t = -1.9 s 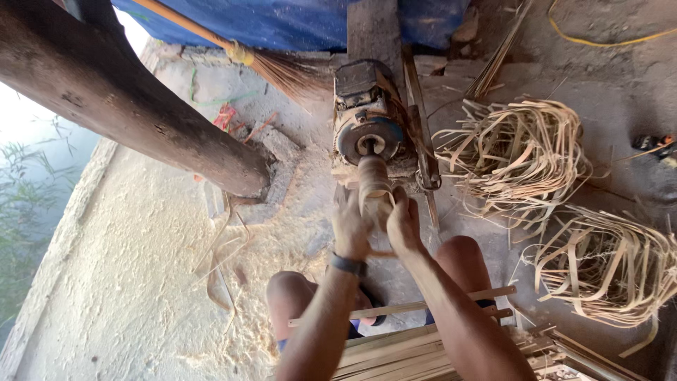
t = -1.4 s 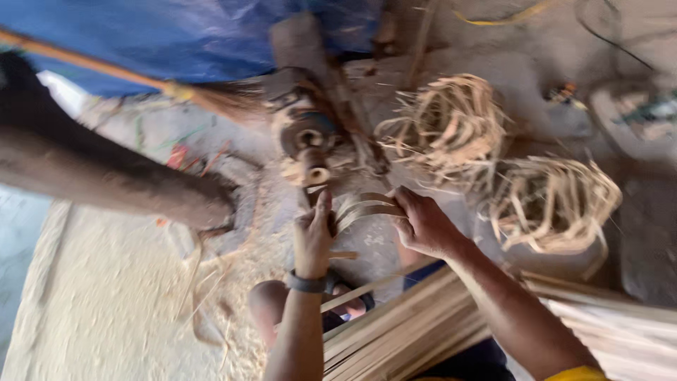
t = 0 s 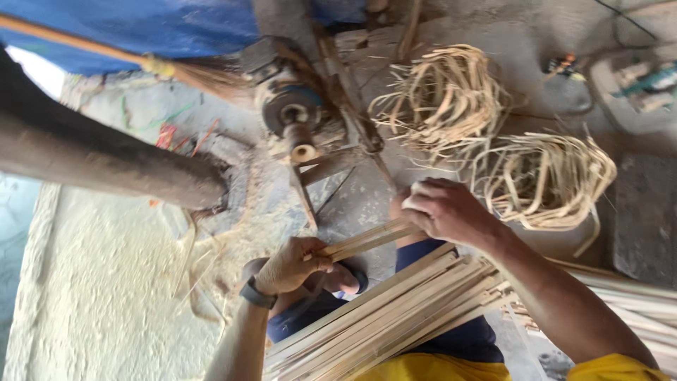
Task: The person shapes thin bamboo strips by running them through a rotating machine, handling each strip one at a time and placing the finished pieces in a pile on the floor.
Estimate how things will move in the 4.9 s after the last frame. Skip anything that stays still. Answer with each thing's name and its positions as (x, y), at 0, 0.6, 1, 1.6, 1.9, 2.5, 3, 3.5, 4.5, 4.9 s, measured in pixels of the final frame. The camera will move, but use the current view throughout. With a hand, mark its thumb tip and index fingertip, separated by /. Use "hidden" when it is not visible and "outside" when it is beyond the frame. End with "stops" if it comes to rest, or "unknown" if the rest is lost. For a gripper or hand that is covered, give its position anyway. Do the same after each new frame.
thin bamboo strips: (349, 246) (323, 235) (292, 194) (263, 156) (265, 155) (275, 159) (287, 165) (298, 160) (223, 190) (260, 172)
left hand: (330, 263)/(332, 256) (312, 248)/(311, 237) (278, 192)/(276, 195) (244, 142)/(233, 160) (245, 138)/(236, 157) (252, 135)/(246, 156) (267, 146)/(271, 167) (281, 154)/(294, 175) (235, 175)/(246, 194) (234, 172)/(218, 161)
right hand: (400, 217)/(405, 206) (388, 207)/(402, 201) (361, 163)/(371, 169) (323, 125)/(340, 147) (327, 128)/(338, 150) (332, 147)/(323, 170) (330, 151)/(317, 168) (340, 151)/(333, 157) (332, 226)/(335, 195) (348, 183)/(348, 186)

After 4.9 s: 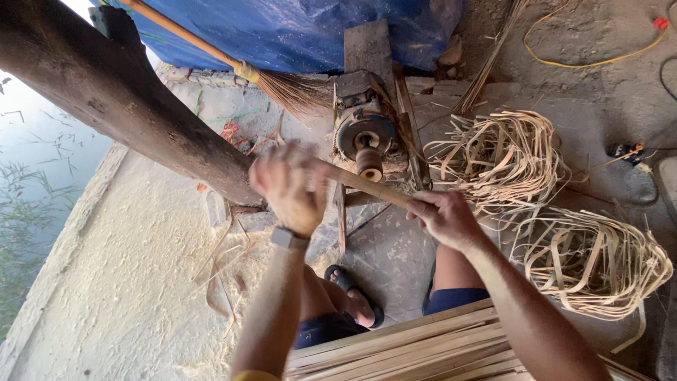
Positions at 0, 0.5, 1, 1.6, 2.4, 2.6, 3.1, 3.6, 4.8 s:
thin bamboo strips: (336, 174) (343, 164) (340, 161) (346, 163) (365, 168) (368, 167) (383, 182) (608, 261) hidden
left hand: (322, 168)/(310, 155) (336, 143)/(315, 163) (330, 142)/(319, 158) (334, 140)/(326, 156) (349, 164)/(357, 184) (355, 169)/(363, 176) (371, 198)/(382, 209) (385, 302)/(391, 302) (397, 264)/(391, 247)
right hand: (410, 204)/(407, 207) (406, 153)/(417, 167) (400, 152)/(409, 168) (396, 168)/(387, 178) (398, 165)/(386, 176) (398, 166)/(387, 173) (424, 180)/(411, 204) (588, 271)/(573, 285) (453, 244)/(467, 246)

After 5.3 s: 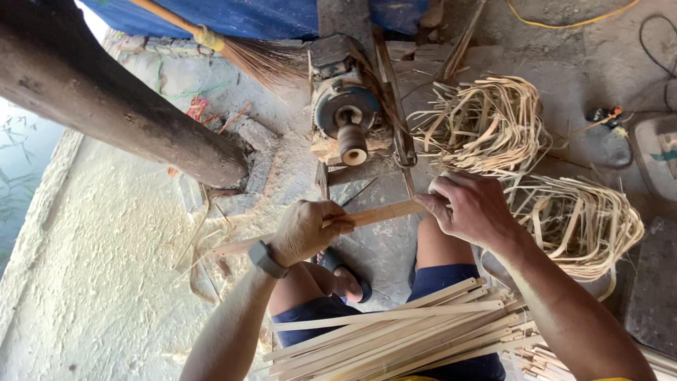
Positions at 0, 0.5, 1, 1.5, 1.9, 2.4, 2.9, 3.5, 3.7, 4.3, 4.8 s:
thin bamboo strips: (354, 219) (334, 183) (313, 144) (314, 145) (323, 150) (330, 159) (343, 153) (333, 175) (317, 175) (285, 194) (314, 185)
left hand: (351, 227)/(345, 219) (328, 191)/(327, 183) (304, 124)/(291, 143) (302, 123)/(293, 143) (308, 125)/(297, 146) (317, 134)/(319, 159) (326, 150)/(338, 167) (325, 191)/(339, 204) (306, 194)/(320, 203) (244, 197)/(272, 189) (300, 158)/(292, 180)
right hand: (418, 200)/(439, 199) (408, 160)/(417, 160) (379, 132)/(382, 138) (377, 134)/(379, 145) (375, 150)/(364, 155) (372, 148)/(361, 153) (378, 146)/(367, 150) (367, 159)/(364, 195) (376, 156)/(373, 155) (365, 224)/(367, 221) (384, 177)/(387, 180)

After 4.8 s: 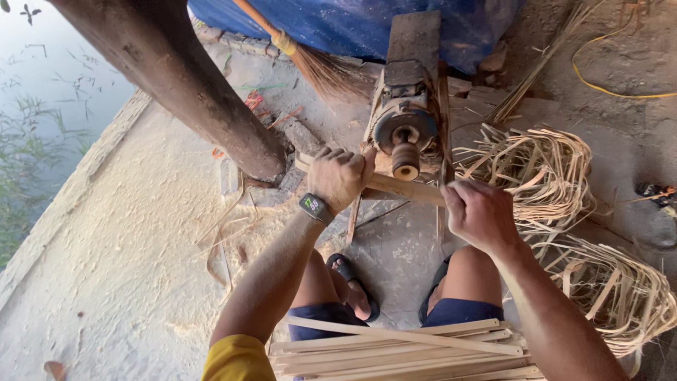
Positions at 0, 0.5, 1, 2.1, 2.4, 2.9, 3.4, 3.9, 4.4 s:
thin bamboo strips: (379, 182) (373, 145) (379, 149) (395, 163) (399, 173) (452, 199) (615, 296) hidden hidden
thin bamboo strips: hidden hidden hidden hidden hidden hidden hidden (421, 242) (391, 217)
left hand: (374, 154)/(359, 172) (364, 124)/(352, 139) (370, 123)/(355, 144) (381, 161)/(388, 178) (392, 186)/(401, 191) (413, 218)/(400, 198) (394, 318)/(391, 315) (415, 251)/(413, 237) (387, 236)/(381, 216)
right hand: (448, 189)/(448, 193) (438, 144)/(444, 164) (433, 162)/(432, 155) (430, 165)/(415, 165) (451, 173)/(426, 177) (519, 227)/(511, 229) (598, 314)/(590, 319) (468, 246)/(477, 241) (463, 213)/(472, 210)

